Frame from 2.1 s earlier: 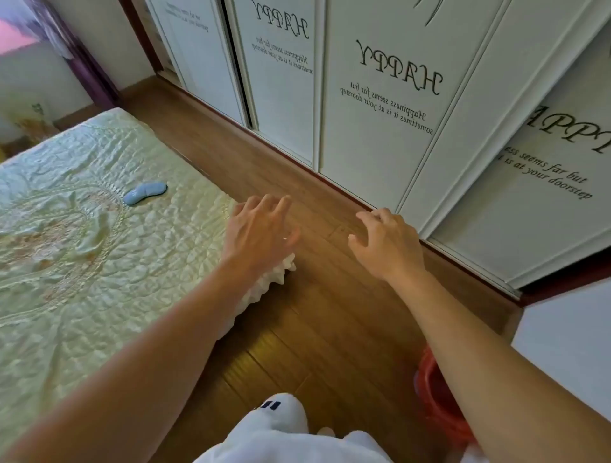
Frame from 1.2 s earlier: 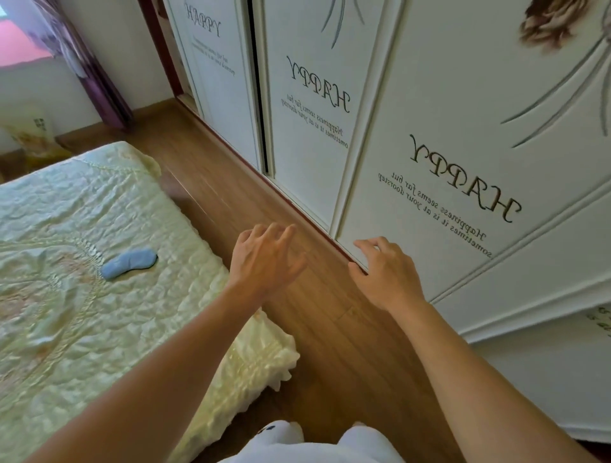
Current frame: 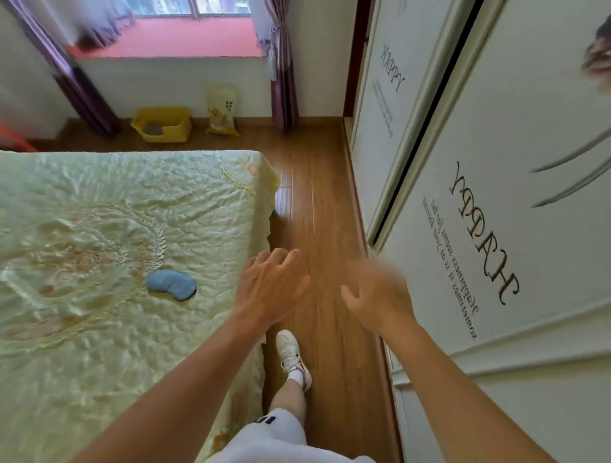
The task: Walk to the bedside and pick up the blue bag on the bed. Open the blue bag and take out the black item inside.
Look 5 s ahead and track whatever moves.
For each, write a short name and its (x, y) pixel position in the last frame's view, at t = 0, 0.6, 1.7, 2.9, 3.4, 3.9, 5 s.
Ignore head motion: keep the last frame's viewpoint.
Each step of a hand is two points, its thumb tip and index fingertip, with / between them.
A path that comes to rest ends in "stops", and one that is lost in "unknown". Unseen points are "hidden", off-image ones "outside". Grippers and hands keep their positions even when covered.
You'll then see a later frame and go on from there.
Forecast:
blue eye mask with black lining: (172, 283) (172, 283) (172, 283) (160, 275) (143, 231) (141, 200) (132, 205)
left hand: (307, 278)/(296, 257) (220, 173)/(210, 170) (161, 257)/(148, 267) (158, 271)/(143, 273) (135, 221)/(133, 223) (128, 183)/(136, 186) (101, 206)/(120, 193)
right hand: (343, 285)/(348, 264) (241, 170)/(244, 161) (171, 248)/(163, 248) (154, 265)/(157, 267) (104, 215)/(105, 222) (104, 189)/(103, 193) (136, 177)/(117, 192)

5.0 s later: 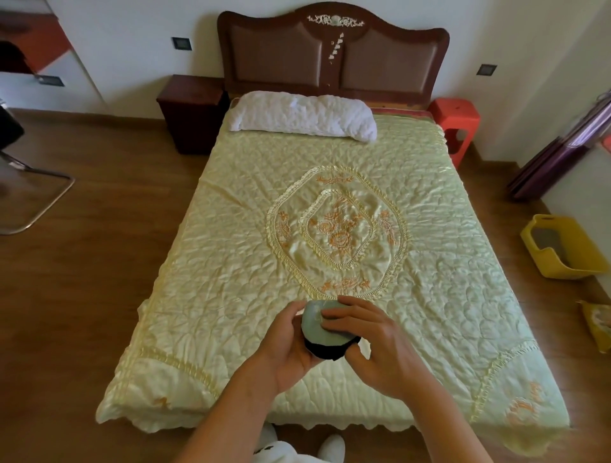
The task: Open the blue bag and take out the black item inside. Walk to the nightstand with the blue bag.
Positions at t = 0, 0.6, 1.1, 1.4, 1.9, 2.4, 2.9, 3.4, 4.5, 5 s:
blue eye mask with black lining: (327, 328) (316, 312) (280, 316) (228, 329) outside outside outside outside outside outside
left hand: (309, 304)/(337, 315) (317, 310)/(317, 304) (280, 311)/(282, 305) (228, 324)/(229, 318) outside outside outside outside outside outside
right hand: (349, 343)/(322, 323) (341, 307)/(344, 295) (301, 310)/(294, 313) (247, 319)/(242, 322) (149, 444)/(149, 446) outside outside outside outside (2, 98)/(9, 107)

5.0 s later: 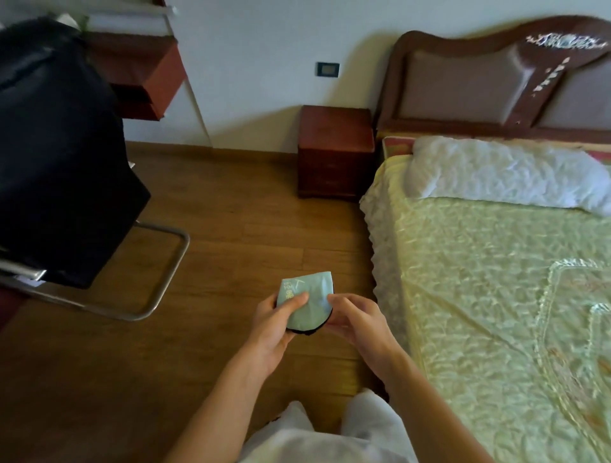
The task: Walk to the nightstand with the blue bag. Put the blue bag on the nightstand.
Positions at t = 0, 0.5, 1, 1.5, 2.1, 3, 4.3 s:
blue eye mask with black lining: (305, 302) (333, 178) (357, 111) (346, 68) (336, 41) (352, 62) (336, 122)
left hand: (308, 297)/(305, 291) (335, 175)/(331, 176) (358, 108)/(354, 109) (347, 67)/(346, 68) (337, 38)/(335, 43) (352, 60)/(349, 66) (337, 130)/(333, 123)
right hand: (328, 298)/(323, 301) (353, 176)/(345, 186) (371, 108)/(366, 118) (360, 67)/(356, 77) (352, 42)/(348, 51) (363, 60)/(361, 66) (349, 140)/(352, 135)

